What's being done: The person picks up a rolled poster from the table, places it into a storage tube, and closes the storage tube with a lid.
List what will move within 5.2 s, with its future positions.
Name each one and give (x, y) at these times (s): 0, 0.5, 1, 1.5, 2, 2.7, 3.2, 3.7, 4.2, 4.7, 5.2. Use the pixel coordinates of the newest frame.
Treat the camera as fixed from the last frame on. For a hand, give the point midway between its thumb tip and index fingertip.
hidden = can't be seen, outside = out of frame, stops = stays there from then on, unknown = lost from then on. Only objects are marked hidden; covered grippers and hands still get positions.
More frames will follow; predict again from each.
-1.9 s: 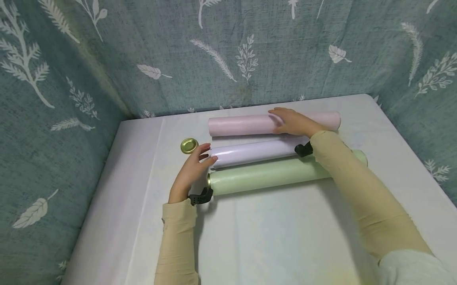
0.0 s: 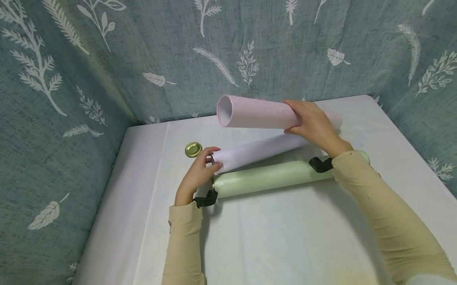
pink storage tube: (288, 116) (298, 131) (313, 147) (313, 143) (312, 140) stops
rolled lavender poster: (264, 149) (240, 147) (232, 147) (222, 149) (221, 149) (212, 150) (203, 151) (188, 154) (180, 152) (181, 151) (187, 151)
left hand: (216, 157) (195, 149) (185, 148) (172, 148) (171, 149) (166, 149) (164, 152) (148, 155) (136, 157) (137, 155) unknown
right hand: (277, 118) (289, 132) (299, 148) (296, 144) (293, 141) stops

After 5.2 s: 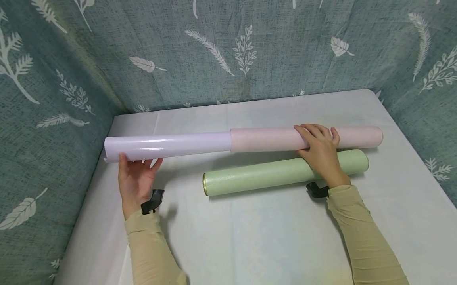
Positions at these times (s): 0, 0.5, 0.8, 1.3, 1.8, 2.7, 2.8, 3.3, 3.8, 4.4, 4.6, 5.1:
rolled lavender poster: (178, 145) (184, 145) (190, 143) (199, 143) (203, 142) (215, 142) (215, 142) (217, 142) (223, 142) (223, 142) (223, 142) (219, 143)

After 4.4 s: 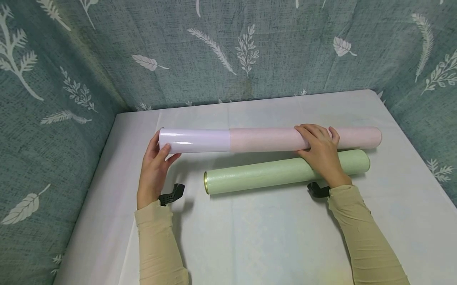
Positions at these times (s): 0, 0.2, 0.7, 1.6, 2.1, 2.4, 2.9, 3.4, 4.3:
rolled lavender poster: (225, 141) (225, 141) (221, 142) (215, 143) (216, 143) (216, 143) (217, 144) stops
left hand: (162, 139) (166, 138) (173, 137) (181, 138) (186, 138) (188, 139) (194, 141) (200, 140) (206, 141)

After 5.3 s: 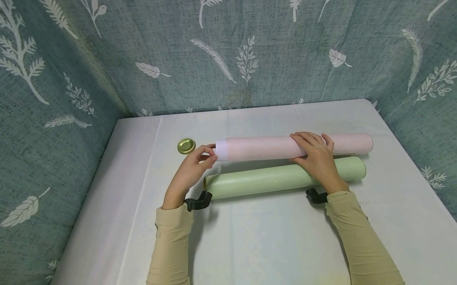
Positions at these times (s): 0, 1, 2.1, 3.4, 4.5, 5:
gold metal lid: (186, 146) (186, 146) (186, 146) (186, 146) (182, 152) (185, 160)
left hand: (210, 157) (221, 160) (226, 162) (185, 154) (184, 157) (183, 159)

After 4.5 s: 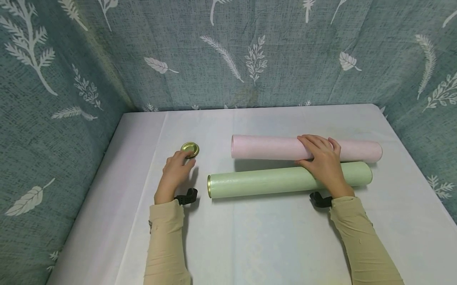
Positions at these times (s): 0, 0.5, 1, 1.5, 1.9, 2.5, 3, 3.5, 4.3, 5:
gold metal lid: (190, 150) (193, 158) (193, 163) (194, 164) (194, 165) (191, 161) (192, 164) (192, 160) (193, 154) (210, 149)
left hand: (189, 155) (188, 157) (190, 161) (190, 162) (190, 163) (191, 159) (190, 165) (189, 165) (193, 157) (208, 154)

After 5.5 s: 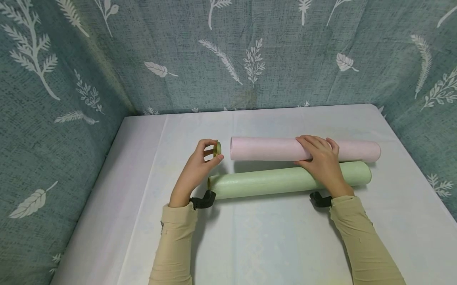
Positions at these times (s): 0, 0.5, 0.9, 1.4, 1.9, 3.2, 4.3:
pink storage tube: (306, 150) (305, 150) (304, 150) (304, 150) (304, 150) (302, 150) (284, 147)
gold metal lid: (217, 150) (224, 148) (228, 148) (229, 150) (229, 151) (228, 151) (211, 147)
left hand: (214, 149) (221, 144) (224, 144) (223, 144) (223, 147) (226, 148) (209, 155)

